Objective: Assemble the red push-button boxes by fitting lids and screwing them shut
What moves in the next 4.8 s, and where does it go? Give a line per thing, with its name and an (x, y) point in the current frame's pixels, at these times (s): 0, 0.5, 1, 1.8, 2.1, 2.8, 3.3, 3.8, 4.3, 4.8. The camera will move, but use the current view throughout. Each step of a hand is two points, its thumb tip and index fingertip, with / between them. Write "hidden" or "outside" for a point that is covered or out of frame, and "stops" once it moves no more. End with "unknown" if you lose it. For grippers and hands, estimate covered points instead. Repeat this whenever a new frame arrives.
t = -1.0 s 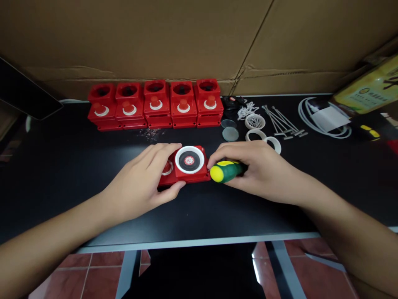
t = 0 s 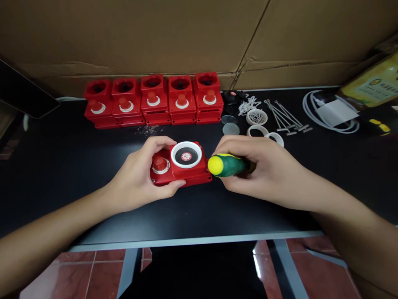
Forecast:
red push-button box with white ring and black disc: (182, 166) (181, 167) (182, 169) (185, 174) (185, 174) (185, 175) stops
green and yellow screwdriver: (228, 165) (226, 161) (234, 150) (284, 124) (281, 123) (259, 125) (259, 143) (269, 189) (261, 194) (279, 184)
left hand: (182, 182)/(174, 147) (182, 183)/(174, 149) (181, 183)/(176, 150) (185, 191)/(183, 156) (186, 191)/(182, 156) (186, 193)/(183, 157) (185, 193)/(184, 162) stops
right hand: (223, 175)/(216, 175) (218, 171)/(215, 167) (217, 164)/(214, 155) (258, 143)/(237, 153) (253, 146)/(236, 151) (226, 178)/(207, 152) (225, 188)/(209, 169) (219, 218)/(216, 188) (230, 211)/(208, 182) (216, 214)/(211, 188)

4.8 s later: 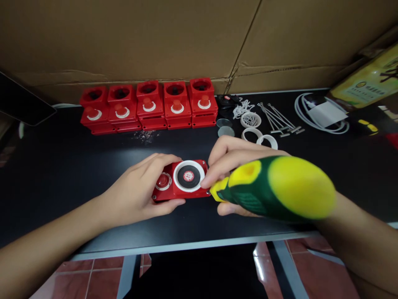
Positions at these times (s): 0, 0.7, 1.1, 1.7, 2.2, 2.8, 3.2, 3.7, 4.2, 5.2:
green and yellow screwdriver: (271, 188) (266, 194) (281, 227) (290, 226) (285, 221) (293, 206) (268, 234) (278, 222) (266, 219) (301, 201)
right hand: (211, 219)/(206, 192) (216, 214)/(207, 193) (219, 234)/(209, 193) (220, 223)/(208, 195) (225, 224)/(208, 199) (212, 222)/(212, 196) (225, 210)/(211, 201) (219, 210)/(206, 197) (224, 217)/(210, 199) (221, 220)/(209, 217)

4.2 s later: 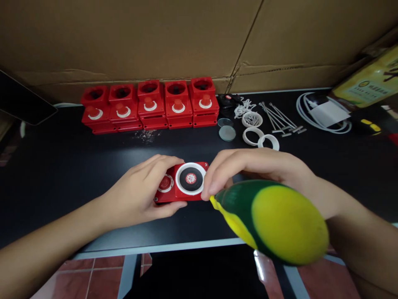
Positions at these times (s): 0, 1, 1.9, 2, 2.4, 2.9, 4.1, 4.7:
green and yellow screwdriver: (269, 218) (304, 200) (301, 212) (297, 203) (304, 209) (309, 239) (271, 196) (261, 180)
right hand: (226, 217)/(211, 198) (223, 219)/(211, 217) (223, 235)/(209, 201) (225, 235)/(202, 202) (233, 219)/(205, 211) (238, 252)/(216, 212) (238, 214)/(214, 187) (235, 208)/(202, 190)

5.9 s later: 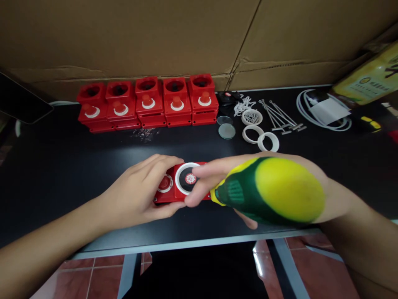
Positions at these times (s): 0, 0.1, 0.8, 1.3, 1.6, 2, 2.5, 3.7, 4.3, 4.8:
green and yellow screwdriver: (266, 190) (267, 192) (283, 205) (296, 224) (299, 209) (309, 238) (281, 206) (298, 240) (296, 211) (263, 168)
right hand: (232, 211)/(186, 176) (228, 209)/(187, 183) (247, 223)/(219, 194) (235, 226)/(227, 196) (215, 223)/(225, 190) (224, 222)/(194, 214) (212, 221)/(203, 203) (225, 227)/(209, 210) (213, 237)/(220, 196) (225, 208)/(195, 176)

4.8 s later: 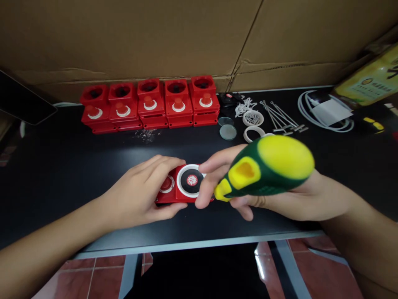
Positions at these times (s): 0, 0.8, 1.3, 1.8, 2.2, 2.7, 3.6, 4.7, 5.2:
green and yellow screwdriver: (264, 169) (301, 208) (270, 171) (278, 183) (280, 190) (279, 194) (271, 183) (205, 157) (207, 156)
right hand: (226, 208)/(196, 176) (217, 243)/(225, 189) (225, 209)/(208, 202) (217, 221)/(216, 194) (217, 228)/(220, 190) (218, 229)/(226, 189) (209, 228)/(218, 187) (207, 162)/(200, 152) (239, 119)/(231, 121)

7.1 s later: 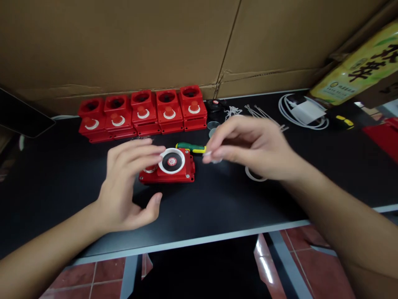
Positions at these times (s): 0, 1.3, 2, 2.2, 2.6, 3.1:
white string: (210, 155) (217, 152) (218, 152) (215, 155) (213, 156) (199, 170)
left hand: (157, 187)/(164, 158) (167, 204)/(181, 210) (175, 202)/(176, 194) (175, 199)/(182, 192) (174, 203)/(183, 200) (174, 196)/(177, 201)
right hand: (207, 158)/(212, 153) (192, 208)/(186, 204) (194, 201)/(179, 196) (194, 199)/(170, 195) (185, 199)/(181, 205) (218, 134)/(222, 139)

